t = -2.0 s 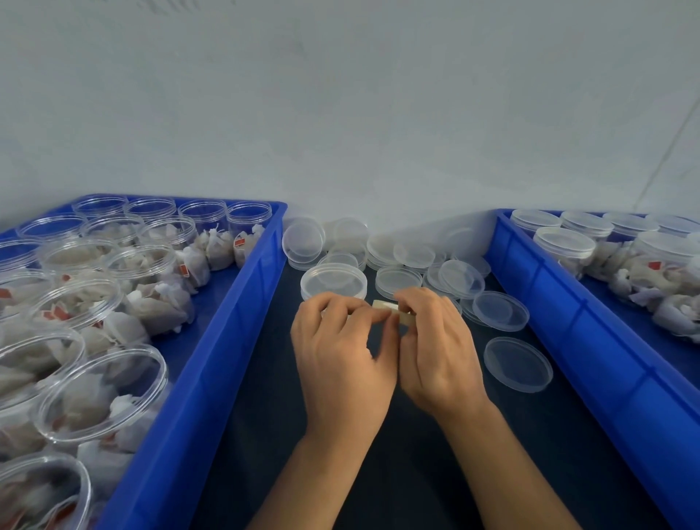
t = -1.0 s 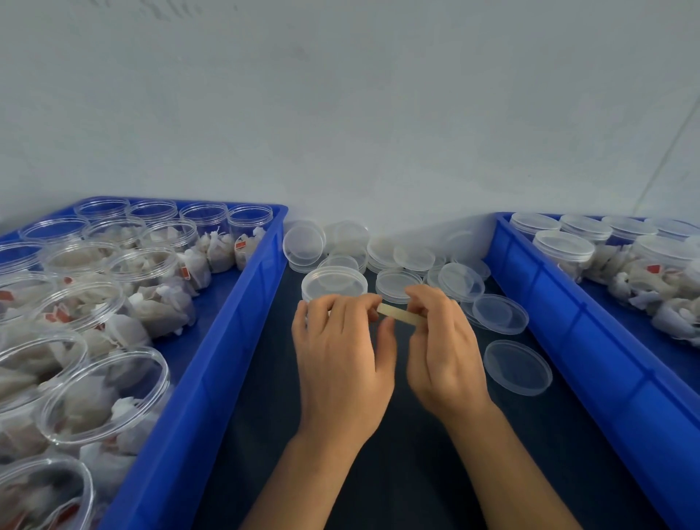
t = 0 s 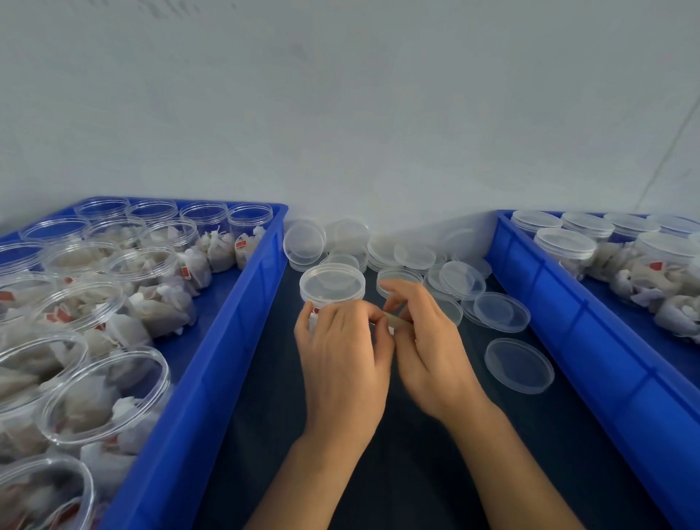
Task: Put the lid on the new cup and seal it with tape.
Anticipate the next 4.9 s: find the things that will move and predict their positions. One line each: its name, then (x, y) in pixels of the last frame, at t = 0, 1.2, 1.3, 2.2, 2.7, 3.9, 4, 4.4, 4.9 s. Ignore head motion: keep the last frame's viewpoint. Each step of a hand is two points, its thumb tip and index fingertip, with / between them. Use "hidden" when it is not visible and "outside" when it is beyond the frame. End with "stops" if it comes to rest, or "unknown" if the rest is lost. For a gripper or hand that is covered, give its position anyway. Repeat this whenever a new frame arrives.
clear lidded plastic cup of tea bags: (332, 294) (332, 294) (332, 294) (332, 294) (332, 294) (332, 294) (332, 294) (333, 313) (347, 321)
roll of clear tape: (394, 325) (390, 353) (390, 362) (384, 342) (389, 331) (378, 326) (379, 332) (394, 327) (402, 325)
left hand: (385, 323)/(379, 324) (378, 316)/(380, 320) (373, 315)/(376, 318) (356, 306)/(365, 314) (345, 308)/(365, 306) (363, 307)/(369, 318) (362, 307)/(365, 314) (371, 323)/(314, 278) (364, 323)/(321, 256)
right hand: (401, 327)/(381, 285) (394, 326)/(378, 292) (382, 322)/(372, 300) (390, 320)/(363, 323) (398, 305)/(377, 298) (390, 316)/(369, 312) (384, 315)/(371, 320) (384, 316)/(381, 321) (393, 307)/(393, 315)

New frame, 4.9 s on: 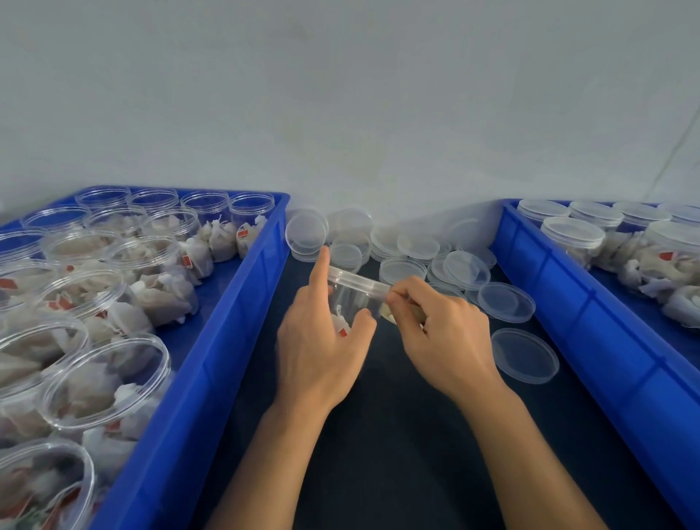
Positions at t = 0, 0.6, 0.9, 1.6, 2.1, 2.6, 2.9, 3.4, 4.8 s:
clear lidded plastic cup of tea bags: (349, 308) (350, 309) (349, 309) (345, 320) (352, 334) (354, 333) (344, 330) (333, 330) (337, 315)
roll of clear tape: (405, 314) (404, 316) (406, 317) (412, 305) (410, 306) (402, 311) (398, 314) (391, 318) (394, 309)
left hand: (366, 311)/(322, 243) (370, 312)/(325, 246) (382, 303)/(324, 244) (362, 292)/(329, 259) (359, 291)/(345, 267) (360, 291)/(336, 279) (339, 280)/(333, 281) (331, 283)/(324, 281) (354, 287)/(334, 282)
right hand: (396, 296)/(396, 303) (395, 296)/(394, 302) (395, 294)/(393, 301) (394, 287)/(401, 290) (392, 286)/(394, 277) (386, 286)/(380, 286) (387, 293)/(373, 271) (388, 295)/(375, 286) (376, 296)/(377, 299)

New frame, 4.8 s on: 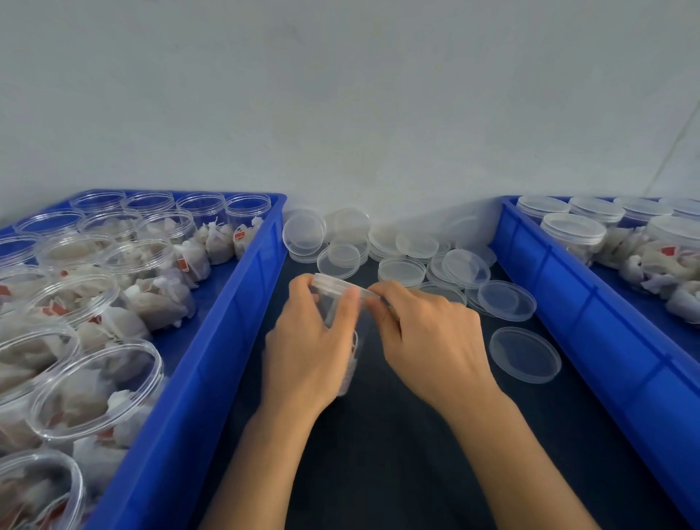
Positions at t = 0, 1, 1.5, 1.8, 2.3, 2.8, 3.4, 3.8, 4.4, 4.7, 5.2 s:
clear lidded plastic cup of tea bags: (334, 317) (339, 337) (345, 335) (347, 315) (341, 322) (347, 325) (342, 334) (342, 335) (345, 337) (344, 339) (341, 333)
roll of clear tape: (393, 310) (404, 317) (404, 316) (405, 314) (413, 311) (420, 310) (396, 313) (412, 312) (412, 315) (411, 316) (392, 308)
left hand: (350, 288)/(331, 284) (335, 286)/(327, 287) (345, 288)/(318, 278) (372, 316)/(333, 273) (374, 323)/(329, 270) (371, 327)/(334, 273) (350, 293)/(327, 283) (345, 292)/(333, 286) (346, 287)/(336, 290) (342, 291)/(336, 295) (353, 292)/(324, 283)
right hand: (373, 297)/(375, 299) (375, 305)/(363, 282) (377, 303)/(372, 289) (386, 299)/(377, 285) (388, 299)/(374, 277) (391, 296)/(381, 279) (385, 303)/(362, 275) (389, 301)/(371, 281) (385, 300)/(370, 280) (383, 301)/(370, 290) (388, 302)/(365, 279)

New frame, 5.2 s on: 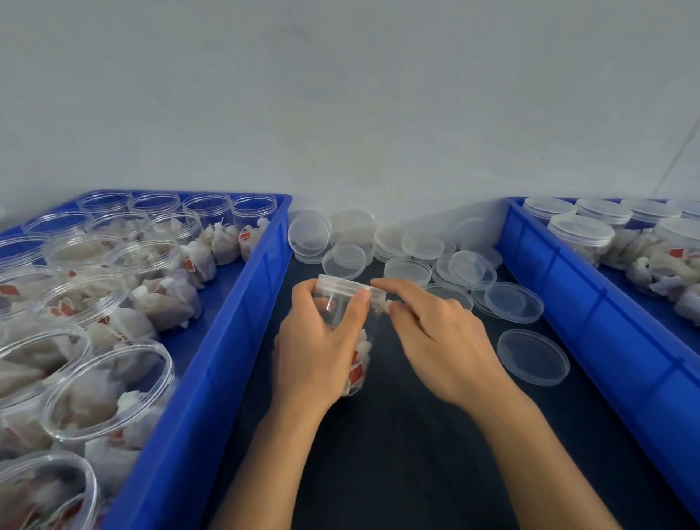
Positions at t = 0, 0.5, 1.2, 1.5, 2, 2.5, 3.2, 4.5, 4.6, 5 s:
roll of clear tape: (400, 309) (418, 312) (419, 318) (412, 313) (405, 306) (422, 318) (424, 320) (424, 320) (424, 320) (418, 318)
left hand: (363, 293)/(332, 284) (357, 293)/(338, 288) (352, 295)/(347, 294) (363, 297)/(341, 285) (347, 295)/(338, 287) (344, 298)/(340, 287) (339, 298)/(348, 301) (354, 295)/(340, 291) (351, 296)/(341, 293) (358, 296)/(334, 283)
right hand: (397, 303)/(374, 281) (397, 302)/(379, 285) (391, 304)/(380, 292) (385, 299)/(378, 288) (402, 306)/(377, 283) (397, 307)/(381, 290) (394, 309)/(376, 293) (397, 307)/(381, 291) (395, 307)/(380, 293) (392, 307)/(384, 296)

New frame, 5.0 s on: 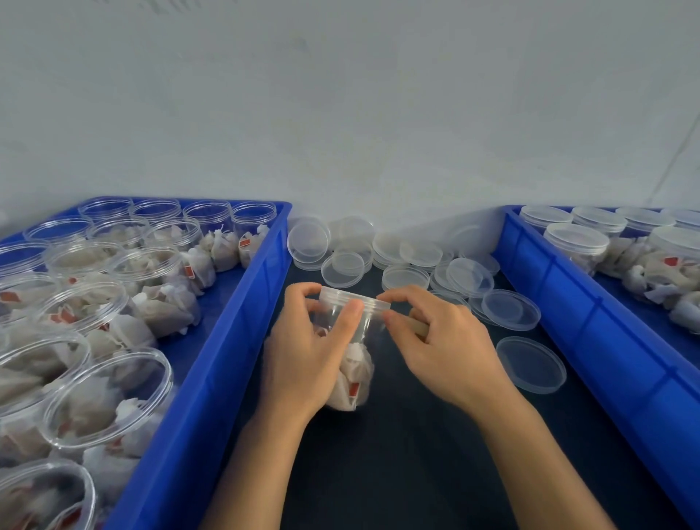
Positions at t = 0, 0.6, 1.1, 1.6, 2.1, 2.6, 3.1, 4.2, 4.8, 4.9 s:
clear lidded plastic cup of tea bags: (350, 350) (347, 344) (348, 347) (349, 346) (341, 346) (340, 349) (346, 350) (338, 336) stops
roll of clear tape: (416, 326) (410, 326) (409, 328) (407, 326) (396, 315) (402, 321) (403, 322) stops
left hand: (356, 304)/(332, 290) (355, 298)/(330, 292) (340, 293)/(337, 299) (354, 302)/(339, 296) (341, 300)/(332, 295) (338, 304)/(336, 303) (349, 311)/(330, 275) (374, 328)/(333, 294) stops
right hand: (390, 315)/(382, 303) (389, 312)/(370, 291) (383, 312)/(375, 301) (380, 314)/(378, 301) (398, 310)/(375, 295) (389, 310)/(374, 299) (381, 316)/(377, 307) (386, 328)/(382, 331) (378, 328)/(380, 331) (378, 325)/(382, 329)

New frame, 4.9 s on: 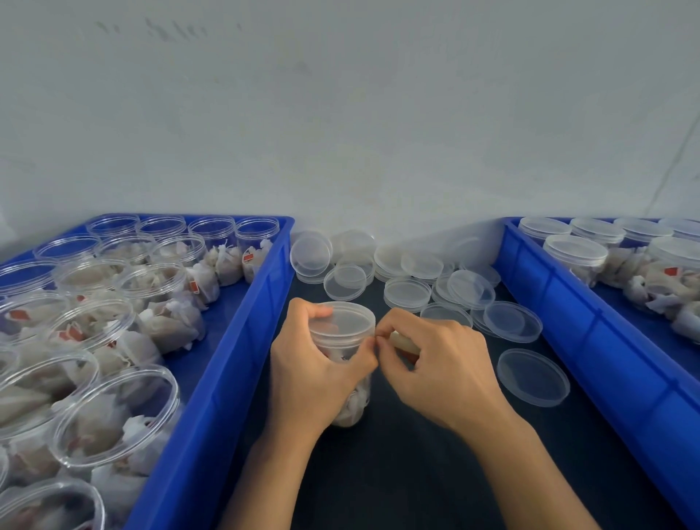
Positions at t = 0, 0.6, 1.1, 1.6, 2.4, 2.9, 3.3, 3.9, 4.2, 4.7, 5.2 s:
clear lidded plastic cup of tea bags: (341, 353) (341, 348) (335, 342) (334, 337) (324, 339) stops
roll of clear tape: (405, 342) (405, 340) (400, 339) (399, 329) (412, 363) (425, 365) (419, 356) (421, 355) (416, 354) (424, 354) (414, 353)
left hand: (379, 342)/(334, 311) (375, 336)/(325, 313) (368, 330)/(317, 311) (365, 331)/(317, 307) (364, 315)/(346, 302) (415, 336)/(410, 334) (412, 345)/(413, 344) (405, 343)/(413, 348) (402, 348)/(411, 353) (411, 350)/(408, 351) (411, 338)/(394, 344)
right hand: (381, 341)/(384, 344) (380, 331)/(392, 338) (379, 324)/(389, 338) (393, 315)/(395, 321) (425, 345)/(398, 341) (429, 348)/(406, 339) (432, 349)/(401, 316) (442, 343)/(413, 311) (430, 349)/(414, 313) stops

